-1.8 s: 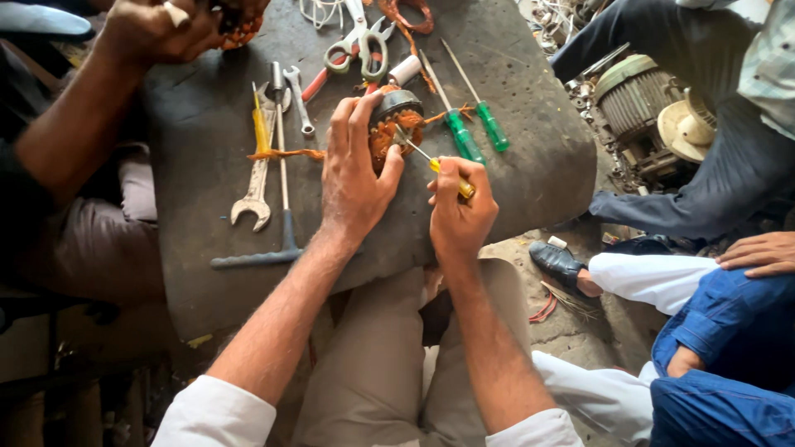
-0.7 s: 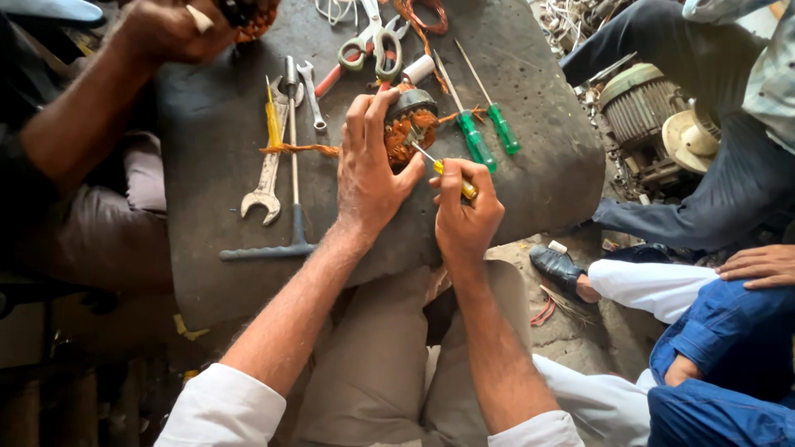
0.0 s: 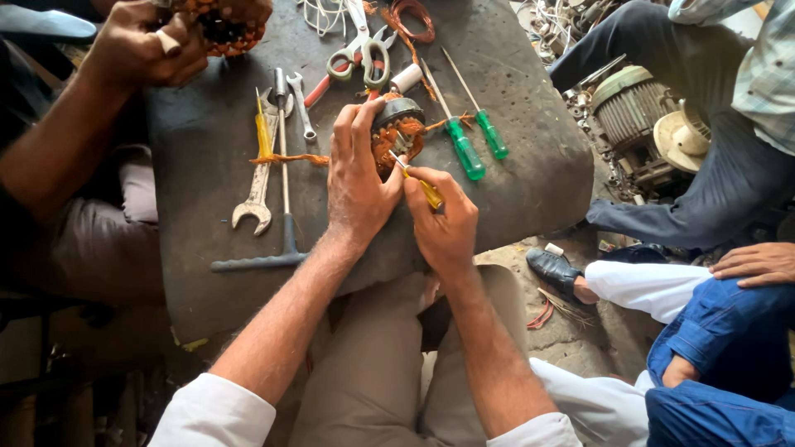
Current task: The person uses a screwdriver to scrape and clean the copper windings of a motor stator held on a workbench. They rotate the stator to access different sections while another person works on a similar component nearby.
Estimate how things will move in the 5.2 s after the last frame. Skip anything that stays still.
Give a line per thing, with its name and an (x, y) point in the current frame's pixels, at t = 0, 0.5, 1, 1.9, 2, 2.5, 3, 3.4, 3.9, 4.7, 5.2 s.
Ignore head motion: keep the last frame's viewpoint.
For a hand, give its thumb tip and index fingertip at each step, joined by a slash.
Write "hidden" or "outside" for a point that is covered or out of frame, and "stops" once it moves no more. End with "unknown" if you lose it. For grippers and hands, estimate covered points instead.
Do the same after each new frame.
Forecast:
small stator with copper windings: (395, 134) (393, 132) (392, 133) (393, 134) (395, 133) (393, 134) (392, 135) (380, 125) (368, 126) (383, 141) (395, 146)
yellow-handled screwdriver: (416, 180) (437, 173) (430, 179) (429, 181) (426, 178) (419, 173) (415, 181) (438, 177) (451, 179) (422, 95) (422, 95)
left hand: (400, 159)/(373, 97) (384, 157)/(370, 101) (399, 165)/(370, 97) (401, 166)/(371, 97) (401, 167)/(371, 98) (400, 167)/(372, 99) (401, 163)/(370, 101) (371, 81)/(374, 98) (347, 87)/(365, 99) (382, 124)/(388, 122) (395, 133)/(389, 136)
right hand: (412, 179)/(415, 168) (449, 170)/(443, 170) (440, 172)/(435, 176) (437, 174)/(431, 176) (435, 174)/(431, 175) (421, 176)/(420, 164) (418, 179)/(421, 169) (447, 173)/(455, 169) (457, 175)/(463, 172) (370, 173)/(420, 115) (395, 169)/(432, 126)

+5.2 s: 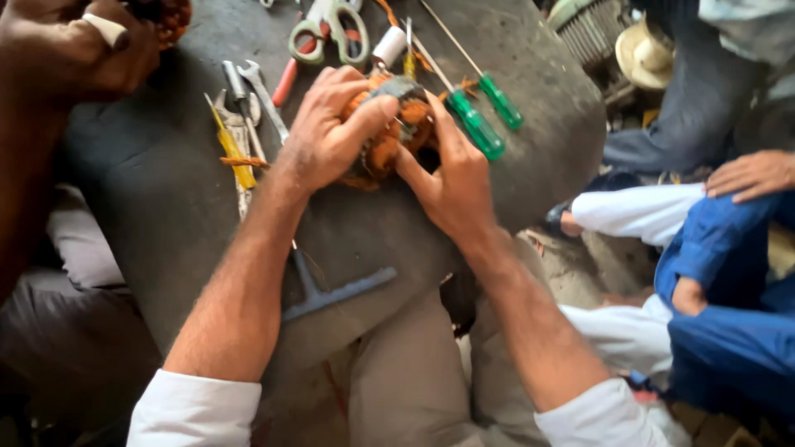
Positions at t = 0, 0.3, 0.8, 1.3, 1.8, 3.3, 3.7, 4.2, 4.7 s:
small stator with copper windings: (390, 124) (387, 118) (376, 115) (365, 115) (369, 116) (358, 116) (353, 107) (366, 124) (350, 93)
left hand: (390, 109)/(378, 113) (395, 104)/(386, 91) (367, 95)/(359, 95) (368, 93)/(365, 85) (376, 100)/(361, 106) (331, 86)/(339, 73) (326, 70)/(328, 36) (371, 101)/(362, 74) (348, 79)/(351, 53)
right hand: (395, 150)/(428, 91) (403, 135)/(427, 85) (383, 150)/(429, 47) (378, 131)/(386, 17) (389, 131)/(388, 57) (414, 143)/(438, 102) (421, 138)/(426, 113) (411, 62)/(417, 48) (383, 77)/(386, 54)

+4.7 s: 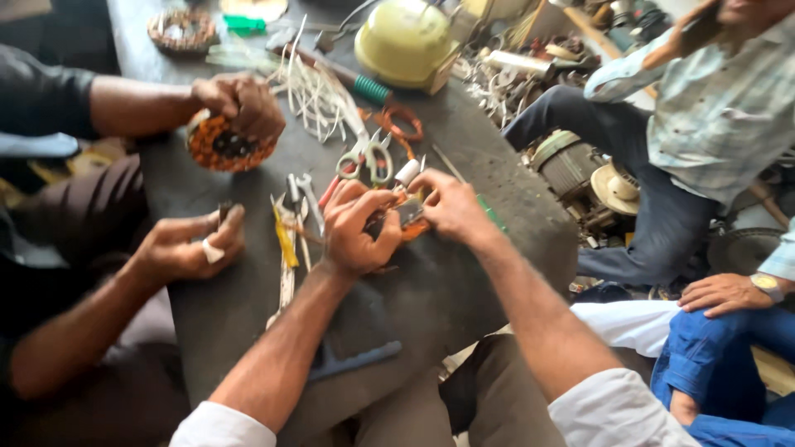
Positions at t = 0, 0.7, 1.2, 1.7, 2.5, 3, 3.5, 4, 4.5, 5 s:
small stator with copper windings: (391, 221) (404, 205) (400, 213) (407, 218) (415, 237) (406, 238) (409, 233) (412, 240) stops
yellow-handled screwdriver: (420, 171) (430, 176) (479, 232) (469, 309) (457, 288) (442, 289) (439, 283) (437, 283) (440, 287) (433, 288)
left hand: (391, 212)/(395, 196) (388, 191)/(387, 172) (384, 195)/(387, 180) (392, 198)/(399, 186) (400, 211)/(406, 202) (394, 209)/(409, 197) (397, 207)/(410, 196) (404, 211)/(417, 200) (405, 209)/(417, 199) (404, 215)/(415, 205)
right hand: (410, 207)/(412, 190) (424, 196)/(422, 184) (480, 251)/(465, 250) (468, 340)/(459, 301) (444, 289)/(449, 274) (429, 288)/(434, 274) (427, 291)/(431, 276) (424, 293)/(430, 280) (426, 287)/(429, 276) (421, 290)/(423, 279)

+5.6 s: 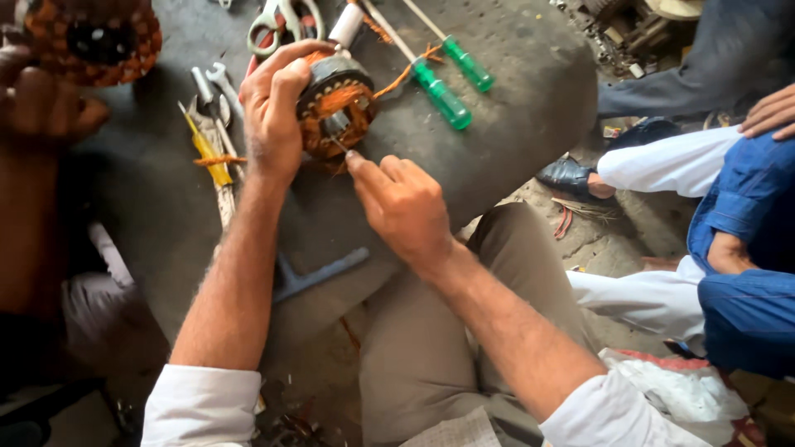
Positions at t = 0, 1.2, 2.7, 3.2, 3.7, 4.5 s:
yellow-handled screwdriver: (354, 159) (362, 175) (360, 170) (353, 165) (326, 134) (347, 150)
left hand: (297, 68)/(327, 52) (296, 73)/(324, 61) (298, 65)/(315, 55) (300, 67)/(314, 56) (305, 67)/(323, 60) (290, 53)/(309, 70)
right hand: (357, 178)/(349, 157) (352, 176)/(348, 159) (351, 168)/(352, 152) (346, 169)/(346, 157) (337, 160)/(350, 153) (348, 164)/(348, 148)

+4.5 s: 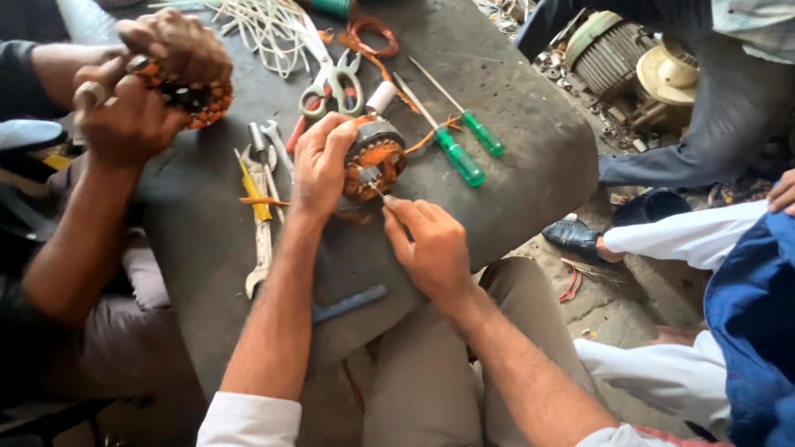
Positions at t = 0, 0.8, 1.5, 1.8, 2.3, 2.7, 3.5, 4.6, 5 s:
yellow-handled screwdriver: (388, 202) (396, 212) (427, 200) (427, 198) (402, 202) (396, 204) stops
left hand: (346, 123)/(358, 135) (342, 125)/(342, 146) (370, 128)/(364, 106) (390, 138)/(342, 118) (364, 128)/(355, 117) stops
right hand: (387, 214)/(389, 200) (390, 214)/(393, 201) (418, 196)/(428, 185) (420, 198)/(433, 186) (395, 203)/(399, 195) (390, 208)/(393, 195) (388, 207)/(391, 192) (386, 202)/(391, 191) (387, 201)/(391, 187)

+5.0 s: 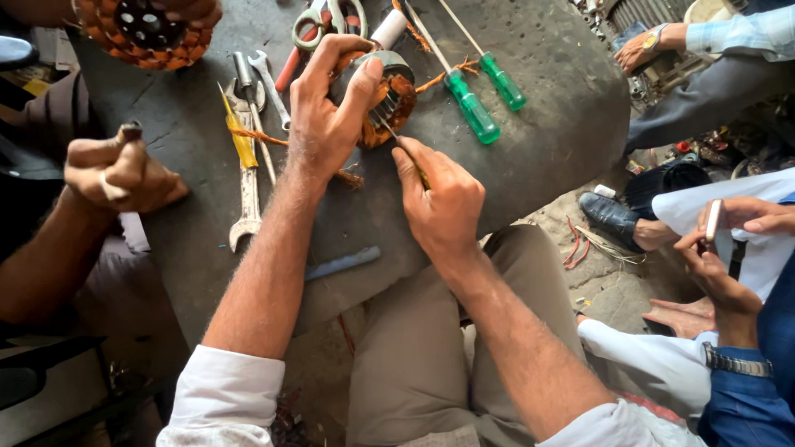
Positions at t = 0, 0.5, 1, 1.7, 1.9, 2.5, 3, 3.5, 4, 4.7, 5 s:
right hand: (398, 151)/(404, 136) (399, 160)/(401, 145) (402, 154)/(409, 139) (411, 151)/(423, 143) (410, 149)/(422, 143) (408, 153)/(419, 146) (406, 155)/(417, 147) (403, 157)/(412, 148) (404, 156)/(415, 147) (410, 150)/(418, 138) (413, 150)/(423, 143)

